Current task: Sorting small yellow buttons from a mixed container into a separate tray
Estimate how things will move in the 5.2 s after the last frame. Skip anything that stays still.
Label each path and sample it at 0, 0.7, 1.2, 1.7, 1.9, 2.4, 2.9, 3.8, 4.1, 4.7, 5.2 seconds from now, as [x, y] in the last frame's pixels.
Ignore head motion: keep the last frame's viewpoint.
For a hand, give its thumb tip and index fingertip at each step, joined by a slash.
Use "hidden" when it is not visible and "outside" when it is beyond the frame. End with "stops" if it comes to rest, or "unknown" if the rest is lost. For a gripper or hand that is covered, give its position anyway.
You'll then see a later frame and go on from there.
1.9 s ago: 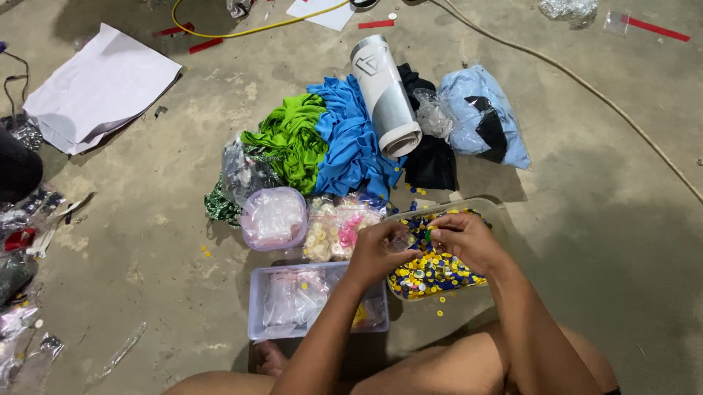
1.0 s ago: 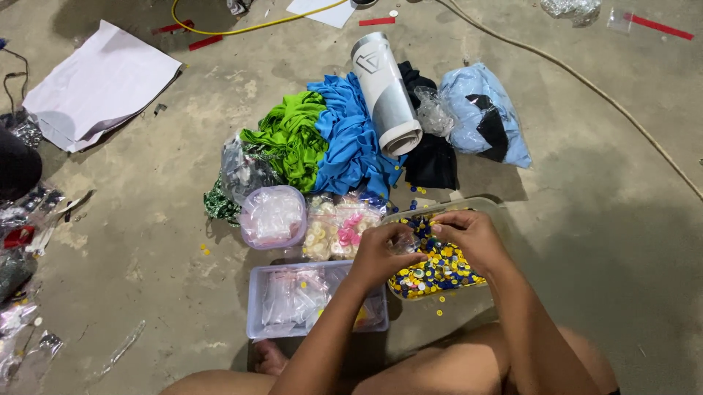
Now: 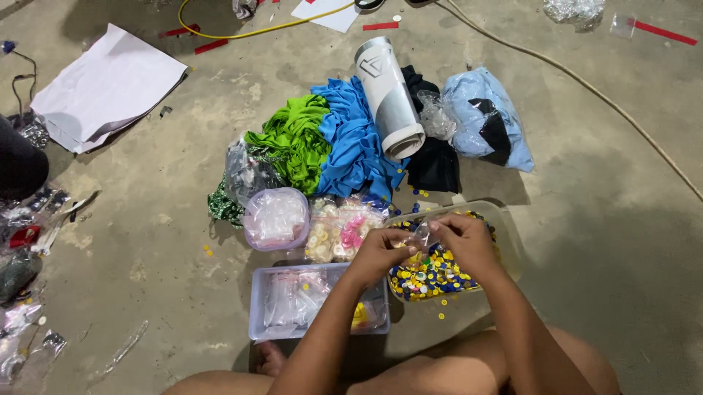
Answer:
small clear zip bag: [416, 239] [418, 234] [415, 237] [404, 247] [393, 238] [376, 230] [380, 234] [380, 233] [383, 234] [405, 253] [404, 251]
yellow button: hidden hidden hidden hidden hidden hidden hidden [412, 254] [418, 239] [404, 251] hidden
left hand: [421, 249]/[421, 236] [415, 248]/[410, 240] [417, 249]/[411, 238] [424, 257]/[424, 230] [420, 245]/[412, 232] [399, 227]/[389, 218] [402, 229]/[395, 219] [402, 230]/[396, 221] [407, 236]/[400, 224] [422, 255]/[418, 247] [422, 250]/[420, 233]
right hand: [433, 220]/[428, 228] [430, 224]/[435, 210] [430, 225]/[431, 217] [414, 242]/[412, 232] [437, 222]/[436, 219] [419, 257]/[418, 253] [413, 265]/[412, 257] [416, 255]/[410, 252] [419, 239]/[412, 236] [410, 243]/[401, 241] [410, 248]/[407, 243]

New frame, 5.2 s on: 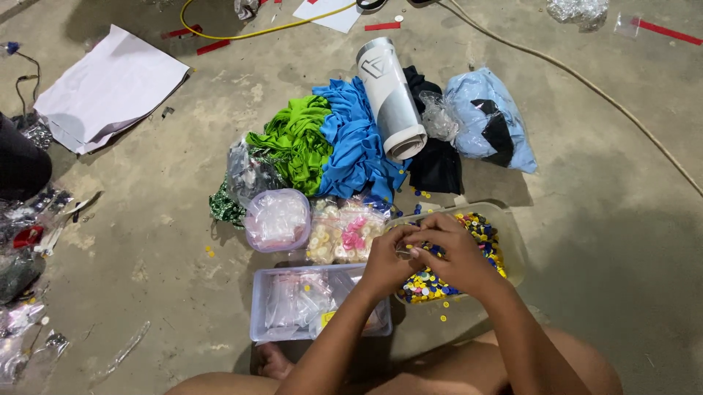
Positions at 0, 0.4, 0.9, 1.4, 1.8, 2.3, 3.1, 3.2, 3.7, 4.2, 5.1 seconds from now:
small clear zip bag: [404, 251] [406, 254] [398, 250] [377, 234] stops
handful of yellow buttons: hidden hidden hidden hidden [418, 239] hidden hidden hidden [423, 256] [425, 254] [429, 251]
left hand: [423, 251]/[421, 233] [421, 270]/[423, 249] [417, 263]/[414, 245] [398, 232]/[387, 229] [396, 229]/[384, 227] [397, 230]/[386, 228] stops
right hand: [411, 248]/[407, 244] [419, 250]/[414, 259] [416, 259]/[393, 240] [411, 269]/[410, 270] [420, 242]/[418, 239] [407, 242]/[403, 246] [394, 261]/[397, 260] [393, 262]/[396, 261] [416, 241]/[407, 249] [395, 265]/[403, 268] [417, 226]/[412, 227]

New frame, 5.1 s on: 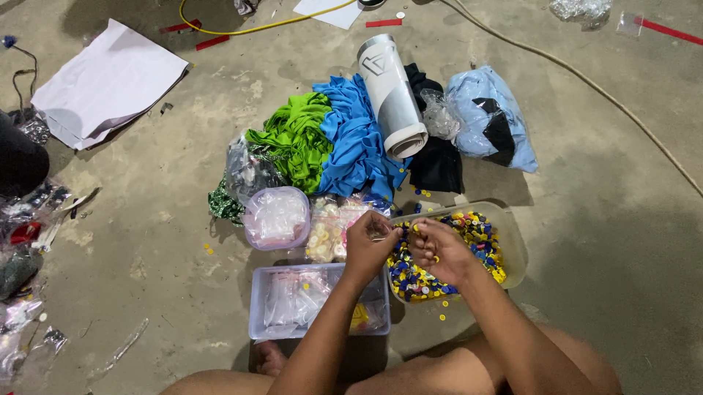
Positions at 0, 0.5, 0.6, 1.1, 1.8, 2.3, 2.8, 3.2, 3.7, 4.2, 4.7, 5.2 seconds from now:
small clear zip bag: [377, 233] [377, 234] [377, 235] [378, 234] [377, 235] [377, 235] [376, 234] [376, 233] [376, 233] [377, 234] [408, 248] [416, 253]
handful of yellow buttons: [428, 250] [438, 245] [439, 246] [437, 240] [435, 243] [434, 242] [437, 250] hidden hidden hidden [440, 231] [425, 242]
left hand: [400, 230]/[389, 228] [401, 231]/[390, 229] [401, 231]/[390, 230] [401, 231]/[391, 229] [401, 230]/[391, 228] [400, 230]/[391, 229] [398, 229]/[389, 228] [398, 230]/[389, 228] [397, 230]/[390, 229] [397, 229]/[389, 229] [430, 253]/[418, 245] [434, 258]/[424, 255]
right hand: [417, 225]/[412, 226] [423, 227]/[419, 225] [421, 228]/[417, 227] [431, 224]/[417, 221] [429, 227]/[414, 224] [429, 229]/[414, 223] [426, 234]/[416, 225] [432, 256]/[418, 238] [441, 262]/[424, 233] [453, 257]/[426, 238] [461, 217]/[440, 214] [436, 241]/[415, 237]

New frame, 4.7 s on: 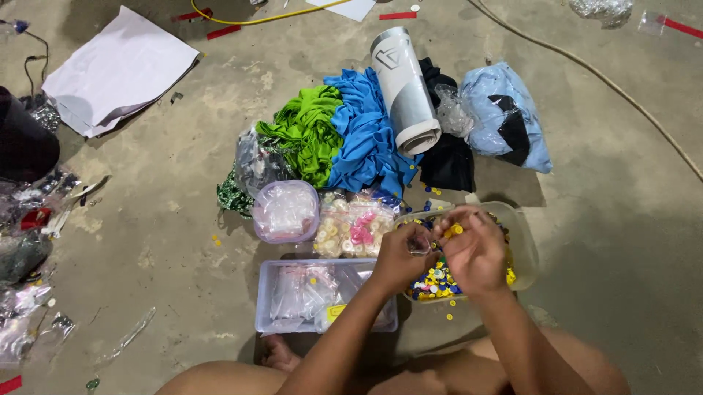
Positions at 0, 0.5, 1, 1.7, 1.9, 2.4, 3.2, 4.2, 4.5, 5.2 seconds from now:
small clear zip bag: [418, 246] [426, 251] [422, 247] [406, 235] [400, 234] [396, 232] stops
handful of yellow buttons: [453, 230] [438, 240] hidden hidden hidden hidden hidden hidden hidden hidden
left hand: [441, 251]/[428, 244] [444, 257]/[435, 254] [440, 252]/[434, 243] [426, 239]/[418, 227] [420, 232]/[416, 222] [416, 232]/[410, 223] stops
right hand: [475, 217]/[453, 213] [449, 240]/[427, 235] [479, 226]/[448, 217] [430, 239]/[427, 234] [466, 240]/[462, 234] [454, 251]/[448, 243] [477, 260]/[469, 246] [442, 222]/[455, 226] [434, 219]/[441, 226] [446, 245]/[441, 238]

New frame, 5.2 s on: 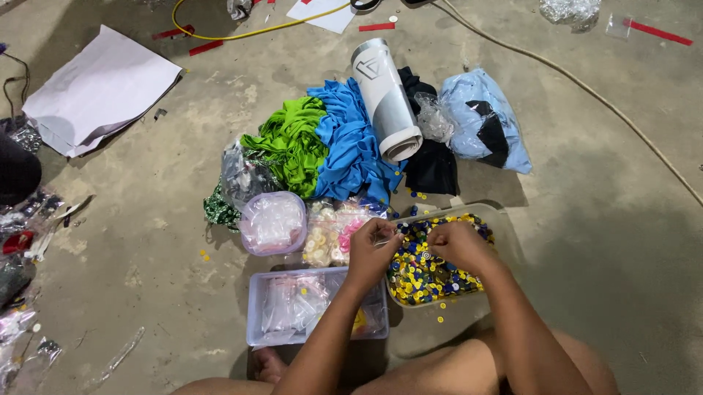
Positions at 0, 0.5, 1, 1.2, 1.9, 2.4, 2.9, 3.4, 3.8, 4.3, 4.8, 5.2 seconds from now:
small clear zip bag: [379, 238] [379, 237] [380, 238] [391, 240] [378, 236] [379, 236] [383, 240] [388, 240] [399, 252] [384, 239] [373, 236] [373, 236]
pinch of yellow buttons: hidden hidden [422, 229] [418, 230] hidden hidden [423, 252] [426, 236] hidden hidden hidden hidden
left hand: [402, 235]/[395, 228] [402, 237]/[393, 229] [403, 237]/[393, 229] [412, 246]/[402, 234] [398, 235]/[390, 227] [399, 234]/[391, 227] [402, 238]/[394, 231] [407, 245]/[399, 234] [419, 253]/[413, 245] [407, 240]/[399, 232] [393, 232]/[386, 224] [394, 233]/[386, 226]
right hand: [432, 247]/[427, 240] [424, 245]/[421, 241] [429, 235]/[422, 229] [417, 238]/[414, 229] [420, 279]/[409, 266] [412, 277]/[406, 271] [419, 258]/[415, 255] [431, 241]/[425, 235] [408, 249]/[398, 237] [424, 232]/[418, 225] [412, 261]/[404, 248] [406, 263]/[401, 259]

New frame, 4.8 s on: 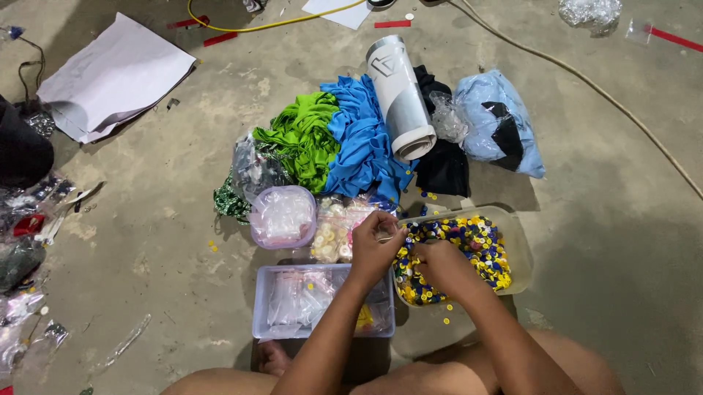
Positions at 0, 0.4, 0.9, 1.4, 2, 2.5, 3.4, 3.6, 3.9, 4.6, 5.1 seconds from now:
small clear zip bag: [383, 234] [383, 234] [383, 233] [400, 241] [408, 251] [408, 251] [388, 237] [386, 237] [385, 236] [386, 236] [401, 247]
left hand: [404, 231]/[397, 222] [405, 232]/[398, 224] [404, 230]/[397, 223] [420, 245]/[412, 236] [424, 252]/[422, 242] [424, 249]/[422, 244] [409, 235]/[402, 227] [408, 233]/[400, 226] [406, 233]/[399, 226] [407, 233]/[399, 225] [423, 243]/[418, 237]
right hand: [420, 261]/[413, 247] [415, 263]/[410, 258] [430, 246]/[426, 239] [440, 239]/[436, 231] [420, 248]/[412, 243] [421, 237]/[412, 238] [454, 229]/[450, 224] [424, 256]/[421, 249] [408, 252]/[405, 250] [413, 238]/[409, 235] [416, 234]/[411, 228]

